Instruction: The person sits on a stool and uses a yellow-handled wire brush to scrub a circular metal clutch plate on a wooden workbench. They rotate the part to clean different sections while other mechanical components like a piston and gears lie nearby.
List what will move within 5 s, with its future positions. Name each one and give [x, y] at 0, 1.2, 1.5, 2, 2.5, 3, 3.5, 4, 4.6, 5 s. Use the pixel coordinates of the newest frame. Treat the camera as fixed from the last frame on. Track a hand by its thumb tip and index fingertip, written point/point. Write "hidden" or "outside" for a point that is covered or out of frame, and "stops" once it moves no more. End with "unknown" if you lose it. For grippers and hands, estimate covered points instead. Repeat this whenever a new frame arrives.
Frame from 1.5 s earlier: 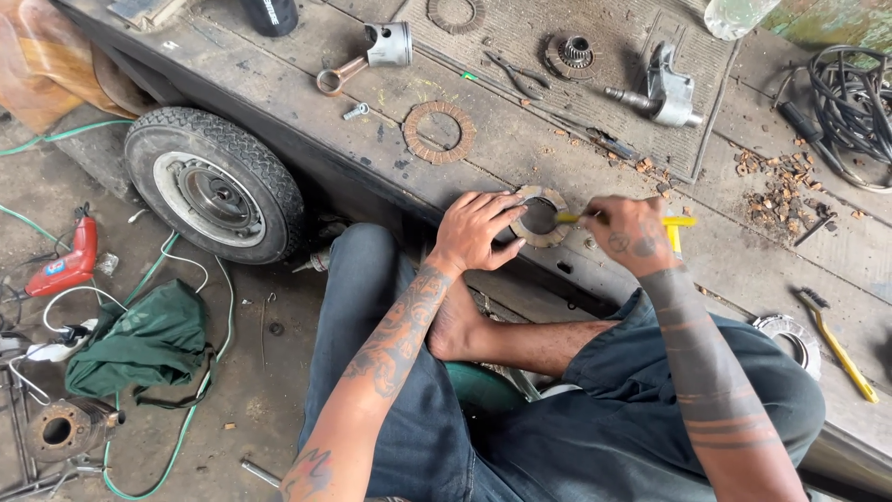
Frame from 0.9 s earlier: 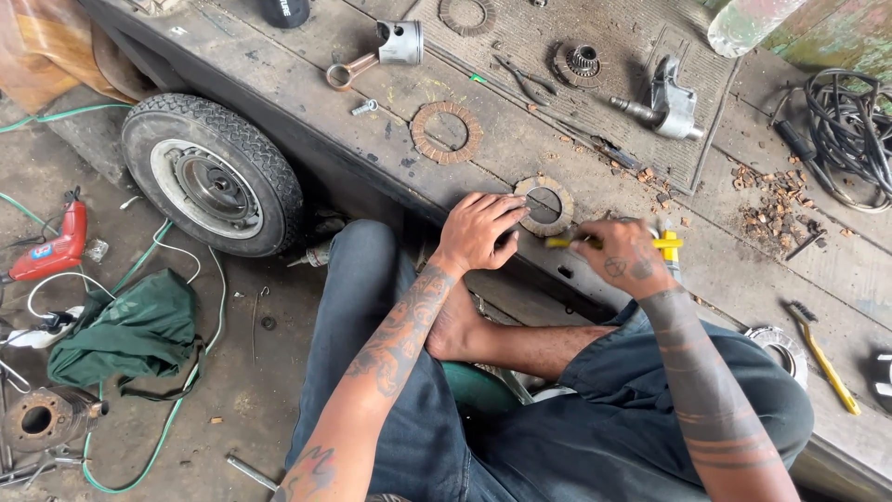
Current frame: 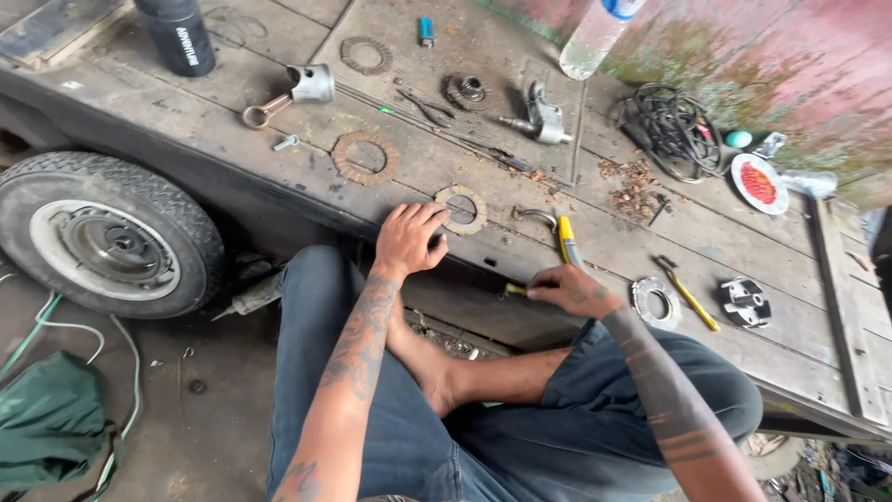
ring-shaped metal clutch plate with worn pads: [460, 211] [468, 239] [480, 236] stops
yellow-handled wire brush: [560, 297] [554, 242] [554, 245] [544, 245] [547, 261] [545, 258] [545, 260] [539, 262] [549, 255] [528, 271]
left hand: [444, 235]/[450, 212] [476, 266]/[481, 263] [505, 269]/[506, 246] [495, 279]/[493, 220] [495, 279]/[490, 221] [485, 284]/[491, 221] [488, 276]/[490, 218] [484, 275]/[489, 221] stops
right hand: [536, 282]/[535, 277] [522, 233]/[521, 223] [523, 236]/[524, 228] [510, 249]/[506, 239] [514, 255]/[513, 248] [513, 258]/[507, 246] [510, 258]/[505, 252] [505, 258]/[502, 249] [510, 253]/[509, 245] [501, 262]/[500, 253]

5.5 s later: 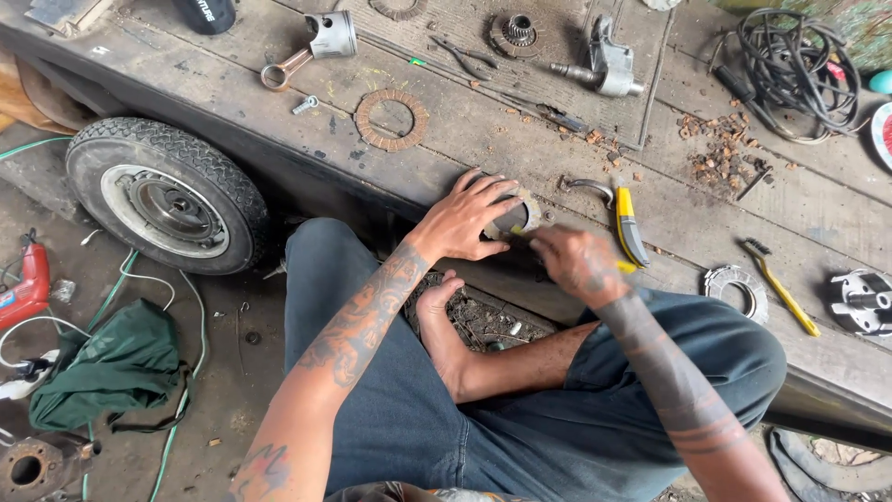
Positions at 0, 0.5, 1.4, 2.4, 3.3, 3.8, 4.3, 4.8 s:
ring-shaped metal clutch plate with worn pads: [511, 215] [511, 214] [511, 209] [511, 210] [511, 208] [505, 210] [504, 209] [479, 202]
yellow-handled wire brush: [573, 250] [587, 242] [583, 242] [584, 242] [593, 230] [588, 231] [573, 250] [570, 245]
left hand: [509, 247]/[518, 202] [513, 249]/[515, 198] [517, 250]/[506, 190] [503, 247]/[506, 194] [513, 247]/[500, 198] [504, 245]/[493, 200] [497, 242]/[490, 214] [493, 238]/[474, 217]

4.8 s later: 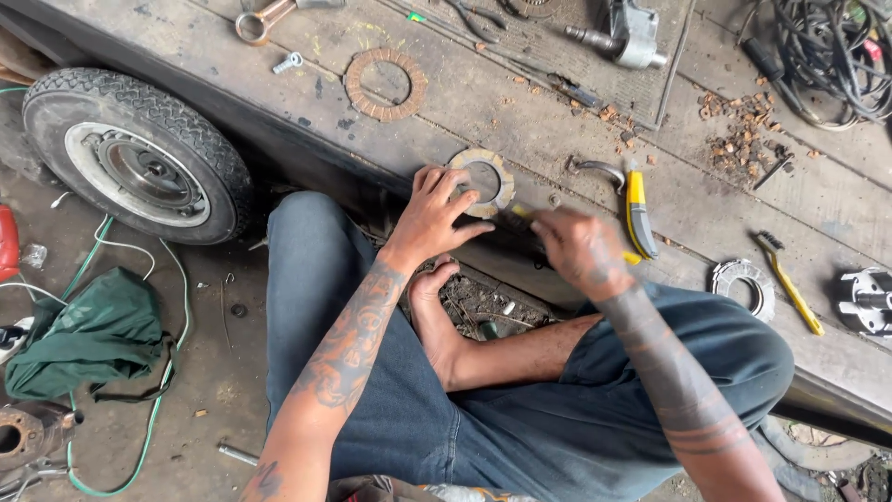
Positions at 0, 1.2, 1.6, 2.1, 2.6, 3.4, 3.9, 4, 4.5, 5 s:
ring-shaped metal clutch plate with worn pads: [479, 183] [497, 187] stops
yellow-handled wire brush: [576, 234] [575, 229] [579, 227] [593, 217] [587, 222] [587, 228] [578, 230] [592, 221] [591, 218] [576, 227]
left hand: [493, 224]/[474, 200] [500, 222]/[498, 209] [503, 226]/[505, 201] [478, 220]/[477, 194] [483, 220]/[480, 196] [490, 219]/[480, 196] [494, 220]/[482, 196] stops

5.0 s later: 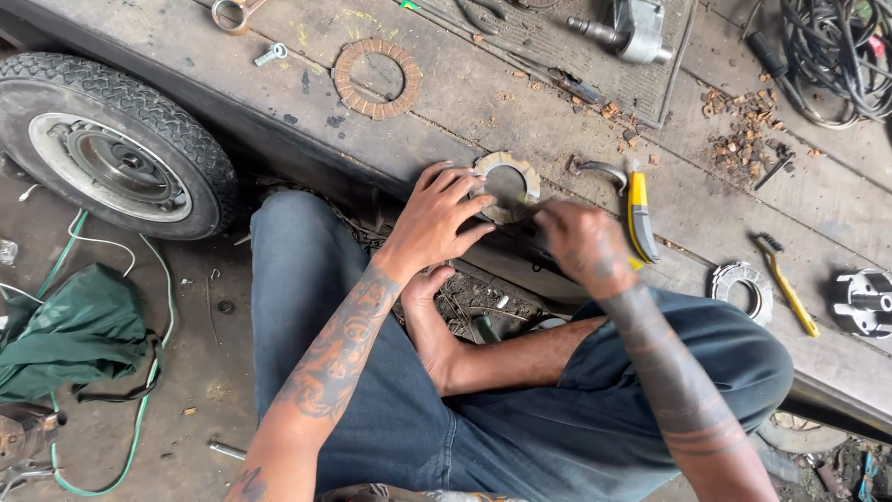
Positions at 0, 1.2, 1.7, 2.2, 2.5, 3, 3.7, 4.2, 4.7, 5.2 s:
ring-shaped metal clutch plate with worn pads: [505, 187] [506, 191] [501, 207] [497, 208] [494, 215] [495, 213] [500, 215] [498, 211] [494, 184] [531, 199]
yellow-handled wire brush: [581, 231] [617, 208] [626, 187] [591, 193] [606, 192] [583, 206] [581, 218] [606, 200] [629, 200] [595, 203]
left hand: [493, 226]/[488, 204] [482, 222]/[487, 205] [490, 247]/[481, 213] [497, 253]/[476, 216] [500, 256]/[474, 221] [501, 255]/[475, 222] [514, 268]/[499, 205] [506, 260]/[513, 177] [471, 176]/[486, 162] [496, 196]/[503, 171]
right hand: [535, 219]/[535, 212] [567, 210]/[565, 203] [565, 196]/[565, 191] [541, 205]/[542, 202] [551, 197]/[555, 194] [538, 203]/[537, 200] [544, 209]/[553, 195] [552, 213]/[556, 198] [573, 196]/[586, 190] [554, 202]/[561, 196]

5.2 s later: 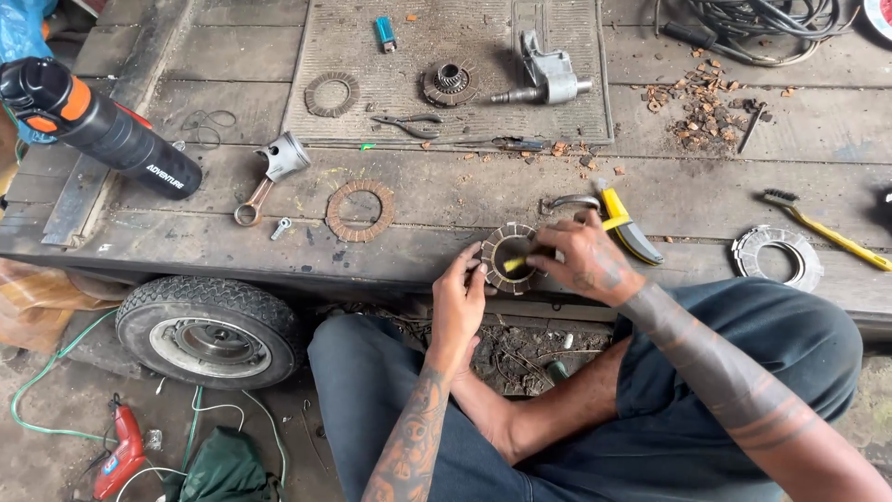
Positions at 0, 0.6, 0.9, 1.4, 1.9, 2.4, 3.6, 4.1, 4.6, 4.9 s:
ring-shaped metal clutch plate with worn pads: [513, 258] [495, 263] [497, 271] [501, 271] [491, 275] [493, 276] [485, 263] [487, 259] stops
yellow-handled wire brush: [567, 241] [570, 230] [565, 233] [576, 216] [589, 208] [561, 225] [709, 183] stops
yellow and grey utility knife: [626, 226] [626, 226] [626, 226] [626, 226] [626, 226] [626, 226] [619, 203] [519, 269] [512, 254] [510, 254]
left hand: [481, 267]/[480, 244] [458, 266]/[463, 247] [459, 268]/[467, 249] [483, 276]/[476, 247] [469, 278]/[476, 244] [470, 275]/[489, 247] [500, 301]/[477, 268] [504, 296]/[475, 246] [505, 300]/[485, 245] [505, 290]/[485, 240]
right hand: [535, 252]/[540, 244] [540, 237]/[542, 231] [534, 242]/[538, 231] [536, 240]/[542, 227] [540, 235]/[542, 224] [525, 250]/[527, 238] [616, 224]/[634, 210] [525, 296]/[527, 268] [529, 285]/[519, 262] [528, 285]/[518, 258]

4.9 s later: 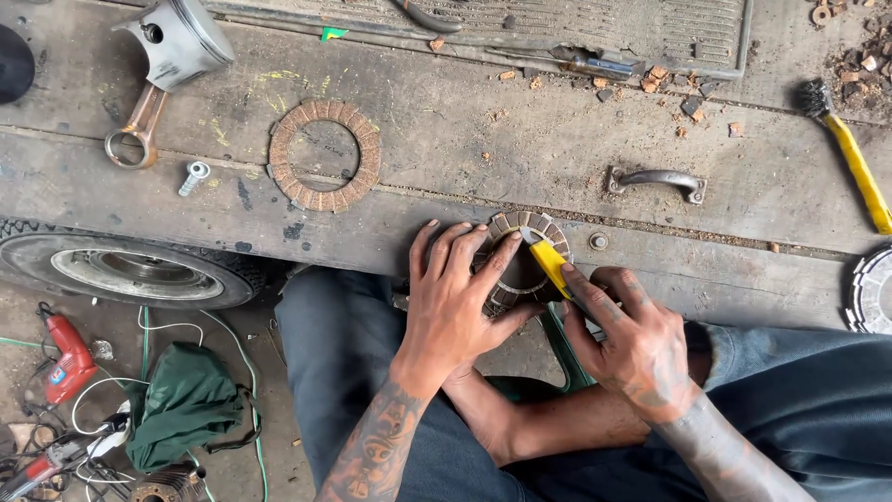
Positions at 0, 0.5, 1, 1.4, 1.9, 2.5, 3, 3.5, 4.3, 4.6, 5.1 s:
yellow and grey utility knife: [563, 279] [568, 286] [568, 280] [564, 279] [576, 292] [570, 283] [603, 287] [574, 276] [571, 270] [570, 264] [574, 263]
right hand: [570, 302]/[564, 267] [562, 309]/[548, 272] [551, 308]/[546, 267] [541, 306]/[544, 264] [542, 303]/[537, 265] [537, 289]/[531, 249] [563, 288]/[559, 249] [551, 302]/[557, 261] [554, 299]/[555, 254] [556, 294]/[554, 250] [553, 291]/[551, 248]

